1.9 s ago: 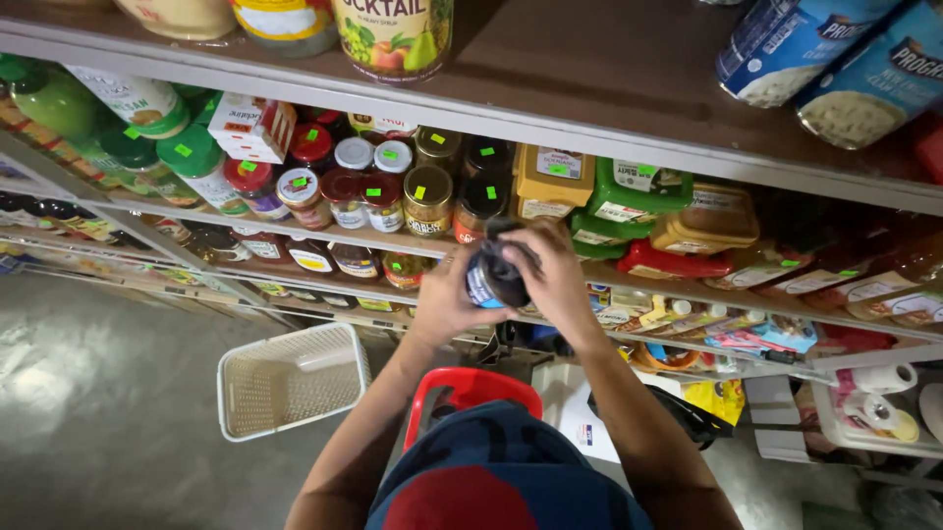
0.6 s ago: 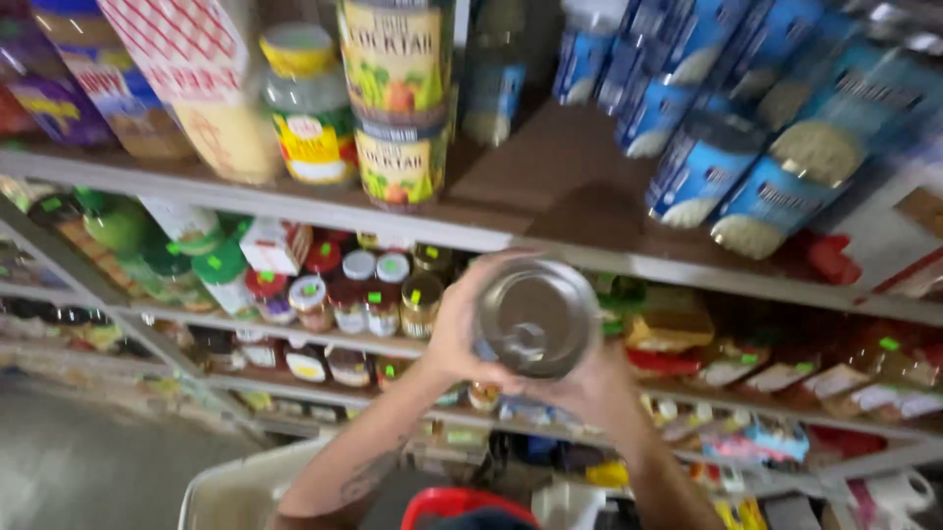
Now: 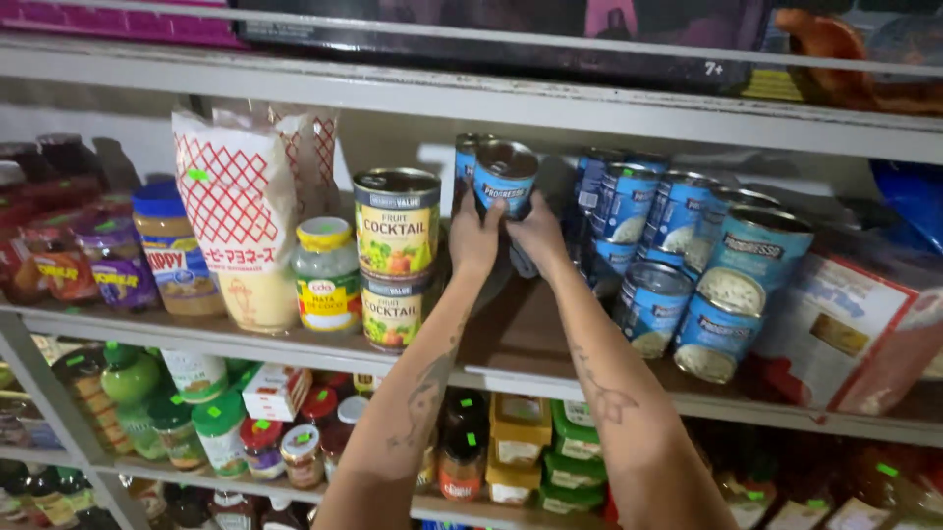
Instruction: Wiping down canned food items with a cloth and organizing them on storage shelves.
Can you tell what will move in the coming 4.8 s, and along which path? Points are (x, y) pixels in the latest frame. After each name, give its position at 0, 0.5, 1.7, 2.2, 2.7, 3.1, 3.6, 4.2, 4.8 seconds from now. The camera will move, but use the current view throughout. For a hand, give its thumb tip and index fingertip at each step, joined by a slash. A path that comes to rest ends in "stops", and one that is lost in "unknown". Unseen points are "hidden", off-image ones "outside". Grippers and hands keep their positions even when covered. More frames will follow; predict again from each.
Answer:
dark gray cloth: (523, 258) (531, 287) (513, 269) (511, 298) (516, 305) (520, 311) (530, 305) (666, 263) (601, 452)
blue Progresso soup can: (504, 180) (478, 191) (485, 198) (481, 202) (491, 201) (491, 201) (491, 201) (491, 201) hidden
blue Progresso soup can: (651, 309) (651, 309) (651, 309) (651, 309) (651, 309) (651, 309) (651, 309) (655, 319) (543, 487)
left hand: (502, 202)/(473, 178) (480, 201)/(447, 187) (479, 223)/(456, 203) (479, 224)/(451, 210) (497, 266)/(486, 260) (486, 280)/(484, 286) (497, 281)/(496, 287) (684, 317)/(657, 286) outside/(520, 434)
right hand: (497, 212)/(512, 199) (510, 252)/(513, 226) (498, 238)/(517, 197) (488, 264)/(502, 235) (505, 247)/(501, 255) (502, 245)/(500, 267) (521, 249)/(525, 260) (651, 265)/(666, 255) (592, 478)/(602, 443)

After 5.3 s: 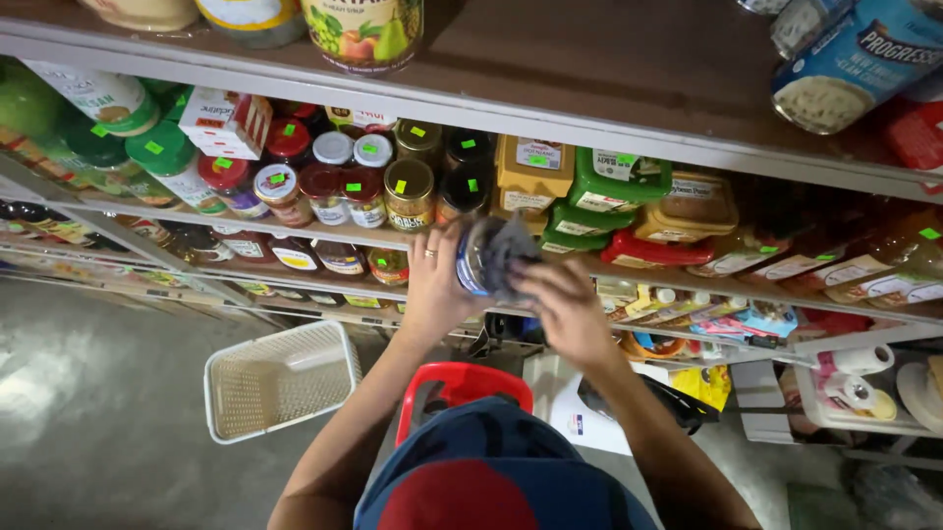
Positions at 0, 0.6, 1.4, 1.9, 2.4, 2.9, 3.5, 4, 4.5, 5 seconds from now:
dark gray cloth: (511, 258) (514, 288) (490, 236) (490, 251) (511, 268) (542, 272) (473, 270) (534, 269) (629, 97) (522, 41)
blue Progresso soup can: (480, 259) (469, 258) (484, 272) (472, 260) (461, 247) (457, 242) (462, 270) (474, 269) outside outside
left hand: (508, 295)/(469, 223) (456, 247)/(442, 220) (518, 311)/(473, 247) (509, 295)/(462, 230) (457, 249)/(418, 213) (489, 286)/(436, 204) (518, 311)/(477, 257) (496, 276)/(446, 213) outside outside
right hand: (525, 293)/(515, 280) (510, 232)/(512, 197) (477, 275)/(480, 255) (491, 277)/(492, 266) (513, 208)/(491, 211) (541, 265)/(536, 260) (465, 240)/(470, 218) (529, 265)/(523, 251) (557, 61)/outside outside

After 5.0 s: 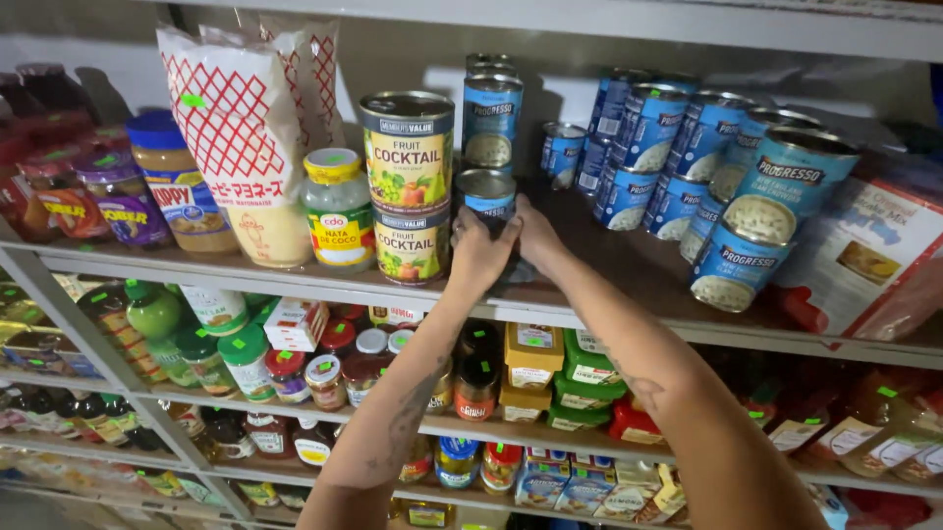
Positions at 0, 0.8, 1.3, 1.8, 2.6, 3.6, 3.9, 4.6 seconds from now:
dark gray cloth: (520, 265) (531, 212) (534, 209) (548, 240) (597, 206) (718, 415) (603, 432) (540, 418)
blue Progresso soup can: (485, 203) (485, 207) (488, 205) (489, 205) (486, 247) stops
blue Progresso soup can: (787, 184) (787, 184) (787, 184) (787, 184) (787, 184) (672, 332) (528, 427) (500, 423)
left hand: (522, 223)/(466, 209) (518, 239)/(468, 218) (521, 239)/(468, 218) (526, 247)/(475, 230) (548, 246)/(525, 190) (657, 414)/(646, 279) (543, 477)/(513, 392) (521, 469)/(487, 400)
right hand: (516, 203)/(511, 204) (496, 178)/(520, 160) (496, 178)/(512, 159) (506, 212)/(511, 181) (586, 175)/(613, 153) (675, 401)/(734, 339) (596, 411)/(604, 390) (539, 399)/(547, 393)

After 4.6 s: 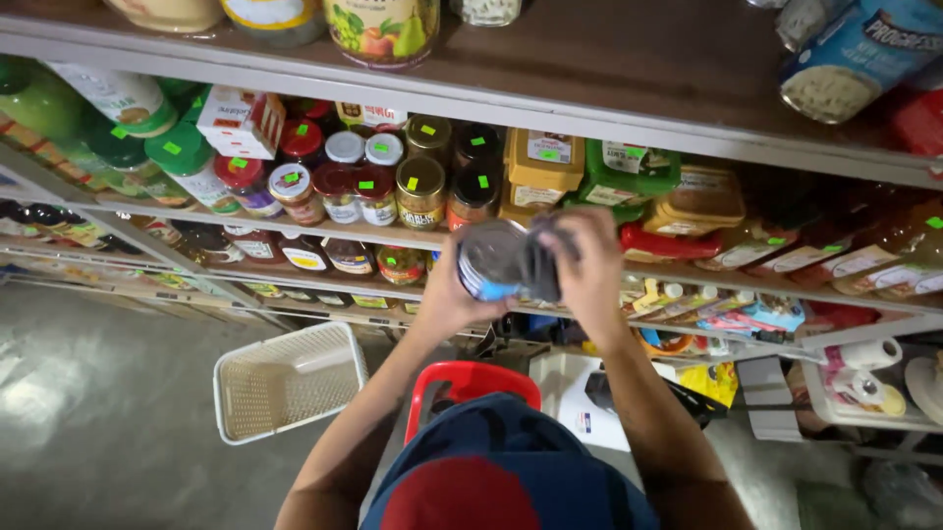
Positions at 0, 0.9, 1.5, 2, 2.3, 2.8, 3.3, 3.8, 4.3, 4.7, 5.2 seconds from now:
dark gray cloth: (539, 259) (521, 283) (466, 249) (501, 290) (505, 266) (485, 264) (466, 204) (494, 238) (496, 301) (467, 227) (585, 328)
blue Progresso soup can: (491, 261) (431, 236) (460, 269) (455, 270) (454, 262) (430, 240) (453, 261) (463, 246) (476, 234) (478, 261) (528, 182)
left hand: (511, 308)/(477, 233) (461, 280)/(404, 205) (501, 306)/(453, 243) (488, 313)/(449, 244) (445, 254)/(422, 227) (430, 272)/(395, 214) (447, 244)/(418, 210) (437, 212)/(423, 206) (518, 264)/(442, 182) (511, 303)/(482, 259) (560, 285)/(485, 84)
right hand: (541, 237)/(552, 231) (550, 262)/(544, 249) (472, 270)/(471, 257) (492, 292)/(489, 286) (503, 239)/(492, 211) (477, 237)/(459, 242) (470, 246)/(464, 250) (477, 234)/(453, 226) (512, 245)/(513, 237) (460, 248)/(446, 225) (514, 271)/(568, 163)

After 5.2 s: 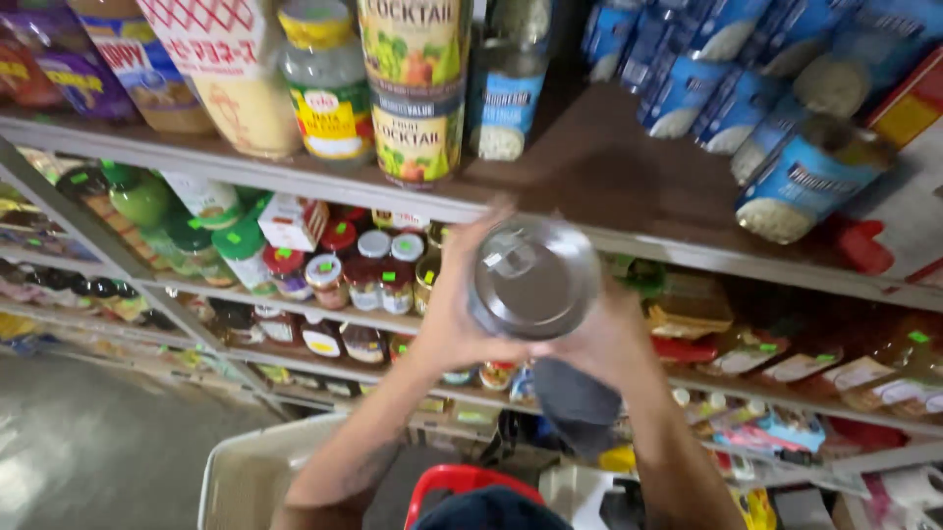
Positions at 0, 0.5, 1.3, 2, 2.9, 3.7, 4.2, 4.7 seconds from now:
dark gray cloth: (578, 400) (556, 242) (564, 250) (557, 181) (809, 259) (547, 348) (551, 373) (462, 402)
blue Progresso soup can: (530, 280) (501, 130) (493, 150) (494, 148) (499, 166) stops
blue Progresso soup can with green sticker: (807, 180) (807, 180) (807, 180) (807, 180) (885, 157) (506, 364) (482, 347) (450, 336)
left hand: (551, 355)/(496, 210) (520, 173)/(459, 81) (509, 168)/(475, 110) (526, 174)/(480, 107) (833, 205)/(838, 108) (529, 406)/(495, 330) (501, 385)/(461, 317) (475, 353)/(442, 318)
right hand: (517, 349)/(559, 265) (500, 185)/(538, 140) (515, 180)/(535, 147) (541, 100)/(537, 81) (842, 195)/outside (539, 351)/(549, 333) (552, 337)/(551, 317) (449, 382)/(491, 317)

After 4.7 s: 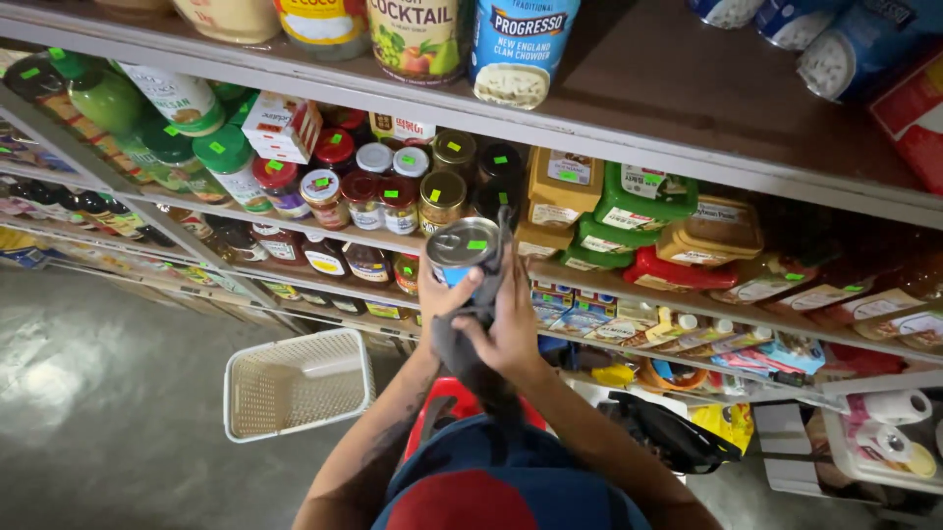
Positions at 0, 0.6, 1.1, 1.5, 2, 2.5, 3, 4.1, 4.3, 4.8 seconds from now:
dark gray cloth: (474, 327) (472, 290) (474, 290) (521, 285) (530, 277) (489, 266) (498, 235) (514, 290) (533, 277) (556, 256)
blue Progresso soup can with green sticker: (461, 256) (448, 251) (449, 246) (478, 256) (463, 256) (477, 265) (462, 242) (487, 225) (487, 241) (491, 260)
left hand: (489, 275)/(452, 236) (456, 262)/(431, 241) (455, 255)/(438, 238) (476, 268)/(446, 208) (475, 299)/(432, 219) (510, 284)/(480, 236) (468, 240)/(451, 234) (514, 252)/(450, 186) (509, 276)/(470, 204) (498, 263)/(462, 211)
right hand: (460, 306)/(508, 236) (510, 317)/(498, 288) (464, 289)/(488, 234) (529, 239)/(516, 239) (526, 260)/(508, 246) (490, 276)/(506, 214) (475, 266)/(514, 201) (538, 231)/(509, 234) (534, 241)/(520, 247) (554, 245)/(544, 200)

